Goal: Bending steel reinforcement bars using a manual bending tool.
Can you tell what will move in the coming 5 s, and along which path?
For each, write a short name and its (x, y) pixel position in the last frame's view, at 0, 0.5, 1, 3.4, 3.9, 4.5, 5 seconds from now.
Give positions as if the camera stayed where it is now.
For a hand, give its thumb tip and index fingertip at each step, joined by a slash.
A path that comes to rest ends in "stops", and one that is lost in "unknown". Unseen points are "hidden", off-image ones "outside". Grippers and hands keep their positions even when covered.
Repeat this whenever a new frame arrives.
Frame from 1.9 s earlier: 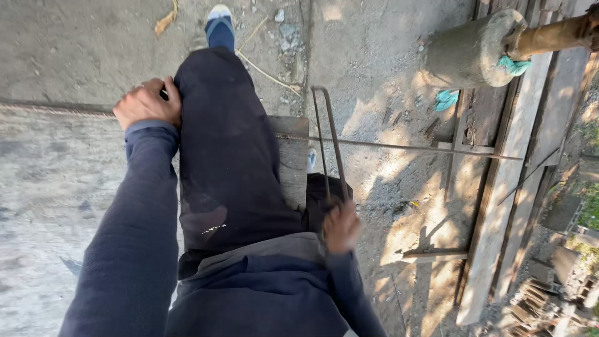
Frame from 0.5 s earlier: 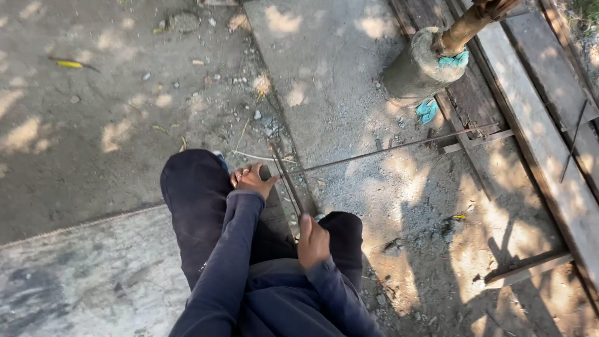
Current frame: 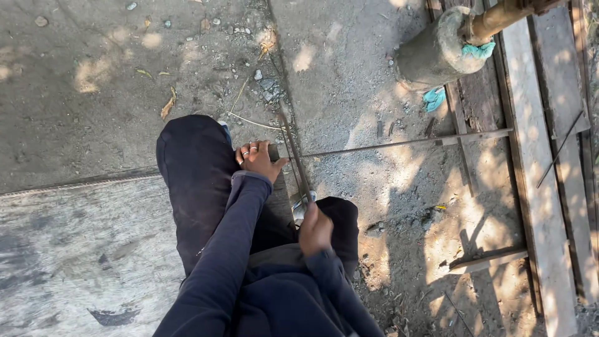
rusty metal hacksaw: (297, 167) (289, 141) (294, 151) (288, 143) (288, 137) (289, 131) (287, 129)
right hand: (312, 207)/(303, 215) (306, 164)/(303, 154) (309, 161)/(295, 155) (300, 169)/(296, 150) unknown

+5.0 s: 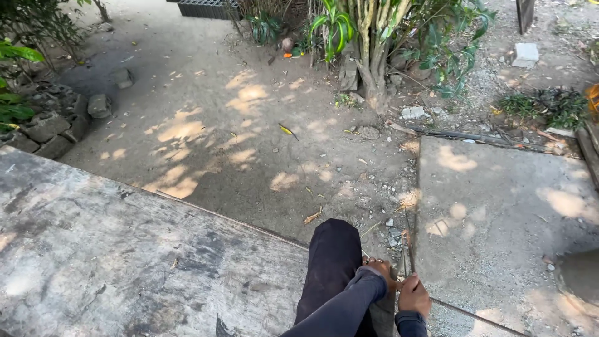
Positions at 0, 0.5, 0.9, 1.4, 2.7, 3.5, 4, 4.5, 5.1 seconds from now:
rusty metal hacksaw: (411, 259) (411, 257) (411, 257) (409, 267) (412, 270) (412, 269) (413, 289) (415, 310) (412, 258)
left hand: (406, 285)/(386, 269) (410, 284)/(388, 265) (409, 284)/(388, 263) (404, 284)/(386, 261) (406, 286)/(390, 260) (407, 287)/(390, 263) (409, 301)/(398, 279) (395, 294)/(378, 272) (397, 292)/(381, 269)
right hand: (417, 274)/(401, 282) (417, 275)/(402, 284) (417, 274)/(402, 283) (416, 288)/(400, 301) (419, 295)/(402, 299) (417, 296)/(402, 301) (410, 313)/(411, 322) outside (422, 277)/(407, 279)

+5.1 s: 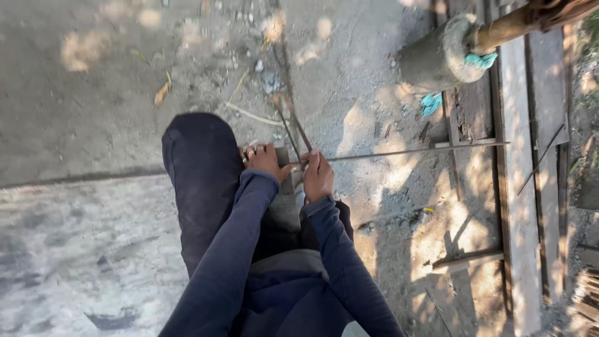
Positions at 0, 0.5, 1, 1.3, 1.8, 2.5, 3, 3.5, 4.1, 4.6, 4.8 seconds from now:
rusty metal hacksaw: (301, 134) (321, 202) (298, 120) (299, 134) (319, 194) (298, 138) (306, 163) (296, 131) (302, 149) (295, 133) (310, 181)
right hand: (317, 153)/(301, 158) (345, 251)/(323, 258) (316, 165)/(300, 171) (321, 155)/(299, 159) (347, 245)/(326, 257) (317, 173)/(303, 184) (331, 210)/(311, 218) (317, 158)/(301, 172) (323, 193)/(306, 200) (317, 160)/(300, 177) (333, 230)/(315, 239)

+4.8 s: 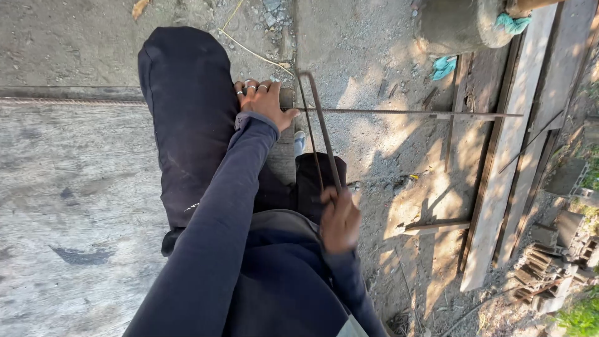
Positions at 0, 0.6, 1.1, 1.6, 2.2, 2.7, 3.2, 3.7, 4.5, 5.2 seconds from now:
rusty metal hacksaw: (323, 136) (311, 56) (323, 131) (313, 64) (316, 106) (313, 83) (307, 62) (324, 153) (311, 88) (310, 59)
right hand: (341, 193)/(319, 200) (325, 113)/(302, 117) (340, 190)/(325, 198) (332, 126)/(307, 128) (334, 155)/(312, 165) (327, 142)/(307, 145) (319, 85)/(301, 106) (350, 212)/(326, 220) (334, 127)/(310, 143) (327, 120)/(302, 123)

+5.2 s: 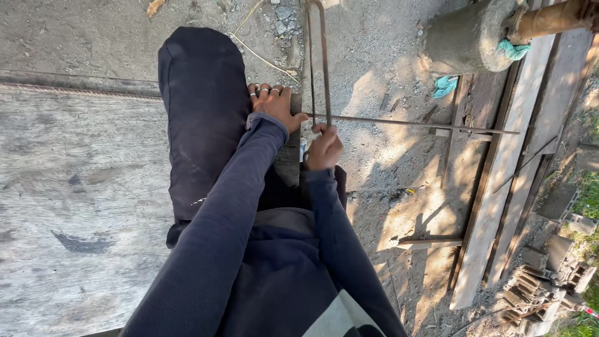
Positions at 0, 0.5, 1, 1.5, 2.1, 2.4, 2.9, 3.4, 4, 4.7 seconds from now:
rusty metal hacksaw: (324, 70) (325, 101) (328, 127) (320, 73) (334, 157) (323, 63) (328, 117) (325, 97) (325, 94) (321, 79)
right hand: (336, 129)/(311, 131) (342, 146)/(318, 157) (335, 180)/(329, 184) (339, 97)/(315, 112) (357, 216)/(330, 223) (335, 128)/(312, 128) (346, 165)/(320, 174) (326, 160)/(320, 153) (346, 135)/(317, 144) (338, 130)/(314, 135)

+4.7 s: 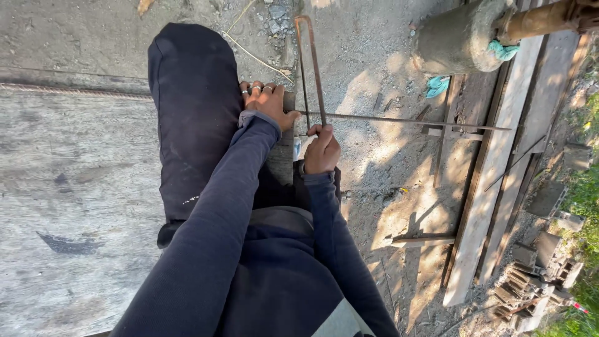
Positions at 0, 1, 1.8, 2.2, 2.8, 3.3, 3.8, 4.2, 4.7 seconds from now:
rusty metal hacksaw: (314, 77) (321, 120) (323, 123) (320, 92) (329, 163) (316, 88) (320, 82) (321, 121) (314, 59)
right hand: (332, 129)/(307, 134) (338, 175)/(316, 183) (332, 177)/(321, 182) (321, 153)/(313, 151) (352, 224)/(327, 231) (335, 130)/(311, 138) (324, 140)/(308, 142) (338, 173)/(314, 182) (326, 115)/(306, 116)

